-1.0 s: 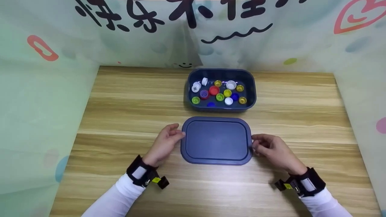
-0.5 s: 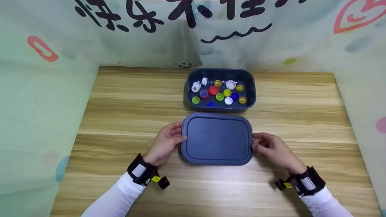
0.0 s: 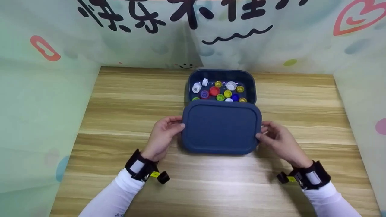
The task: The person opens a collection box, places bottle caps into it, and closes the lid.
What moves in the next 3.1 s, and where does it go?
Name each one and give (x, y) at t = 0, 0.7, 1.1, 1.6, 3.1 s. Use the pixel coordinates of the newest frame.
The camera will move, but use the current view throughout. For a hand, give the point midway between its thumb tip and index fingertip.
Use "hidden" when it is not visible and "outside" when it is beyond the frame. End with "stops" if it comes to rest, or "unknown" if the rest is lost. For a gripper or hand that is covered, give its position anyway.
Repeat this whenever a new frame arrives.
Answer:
blue rectangular lid: (221, 127) (223, 88) (222, 84) (222, 88) (210, 91)
dark blue collection box: (221, 90) (221, 90) (221, 90) (221, 90) (210, 97)
left hand: (183, 118) (185, 87) (189, 81) (191, 85) (177, 87)
right hand: (255, 126) (259, 85) (255, 82) (252, 85) (245, 87)

